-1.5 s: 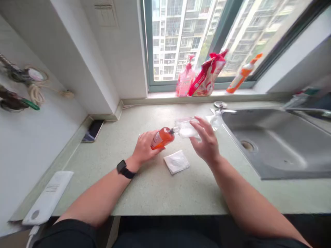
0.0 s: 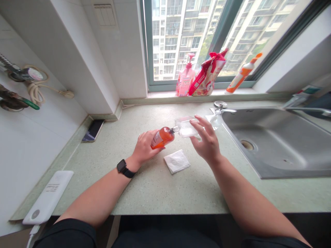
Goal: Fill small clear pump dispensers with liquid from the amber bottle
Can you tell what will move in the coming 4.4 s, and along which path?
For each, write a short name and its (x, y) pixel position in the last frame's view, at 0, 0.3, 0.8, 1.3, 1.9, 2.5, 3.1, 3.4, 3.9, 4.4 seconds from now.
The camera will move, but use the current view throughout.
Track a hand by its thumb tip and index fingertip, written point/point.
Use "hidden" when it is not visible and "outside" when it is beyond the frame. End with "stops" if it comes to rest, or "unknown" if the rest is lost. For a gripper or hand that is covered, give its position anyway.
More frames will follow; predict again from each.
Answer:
right hand: (193, 133)/(191, 121) (194, 134)/(190, 121) (194, 133)/(191, 121) (194, 133)/(191, 121) (194, 133)/(191, 122) (194, 133)/(191, 122) (193, 134)/(191, 121) (185, 137)/(191, 121) stops

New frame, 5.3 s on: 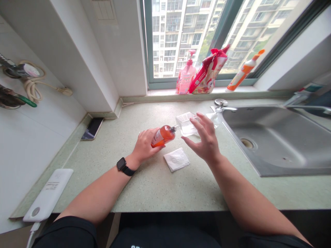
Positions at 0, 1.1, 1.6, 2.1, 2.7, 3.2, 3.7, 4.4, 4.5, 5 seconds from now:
right hand: (184, 136)/(191, 119) (184, 136)/(192, 118) (183, 136)/(197, 116) stops

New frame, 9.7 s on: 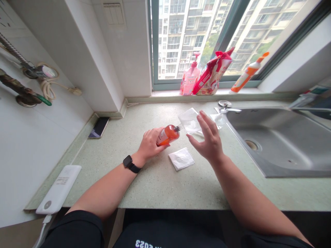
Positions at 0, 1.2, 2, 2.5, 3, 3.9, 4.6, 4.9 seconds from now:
amber bottle: (168, 135) (168, 135) (167, 136) (165, 134) (162, 131) (163, 132) stops
clear square dispenser bottle: (191, 122) (191, 122) (189, 121) (183, 118) (178, 112) stops
left hand: (170, 145)/(165, 128) (170, 145)/(166, 128) (169, 145)/(164, 129) (167, 143)/(161, 130) (168, 141)/(158, 127) stops
right hand: (189, 134)/(199, 117) (189, 134)/(202, 116) (187, 134)/(199, 116) (184, 130)/(193, 110) (179, 125)/(186, 102) (180, 124)/(182, 103) (181, 125)/(183, 105) (181, 125)/(183, 106)

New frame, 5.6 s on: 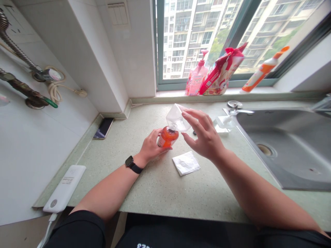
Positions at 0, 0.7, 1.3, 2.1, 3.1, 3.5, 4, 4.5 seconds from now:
clear square dispenser bottle: (178, 119) (176, 122) (177, 121) (178, 120) (175, 123) stops
left hand: (173, 149)/(165, 129) (174, 151)/(166, 132) (174, 151)/(168, 132) (174, 151)/(167, 131) (174, 152)/(167, 134) stops
right hand: (185, 131)/(184, 113) (184, 134)/(178, 118) (186, 132)/(180, 117) (186, 132)/(181, 115) (184, 135)/(175, 122) (184, 136)/(173, 124) (183, 134)/(171, 121) (182, 134)/(169, 122)

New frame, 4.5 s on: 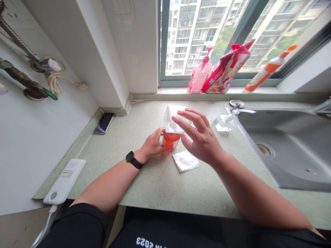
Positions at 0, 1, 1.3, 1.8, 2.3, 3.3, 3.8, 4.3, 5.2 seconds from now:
clear square dispenser bottle: (175, 120) (176, 120) (176, 120) (173, 121) (172, 121) (171, 122) (172, 122) (174, 120) (191, 123)
right hand: (184, 131)/(172, 118) (185, 131)/(177, 113) (185, 131)/(174, 117) (184, 133)/(170, 122) (183, 135)/(167, 124) (183, 135)/(166, 123) (183, 134)/(166, 123) (184, 131)/(172, 115) (190, 135)/(200, 115)

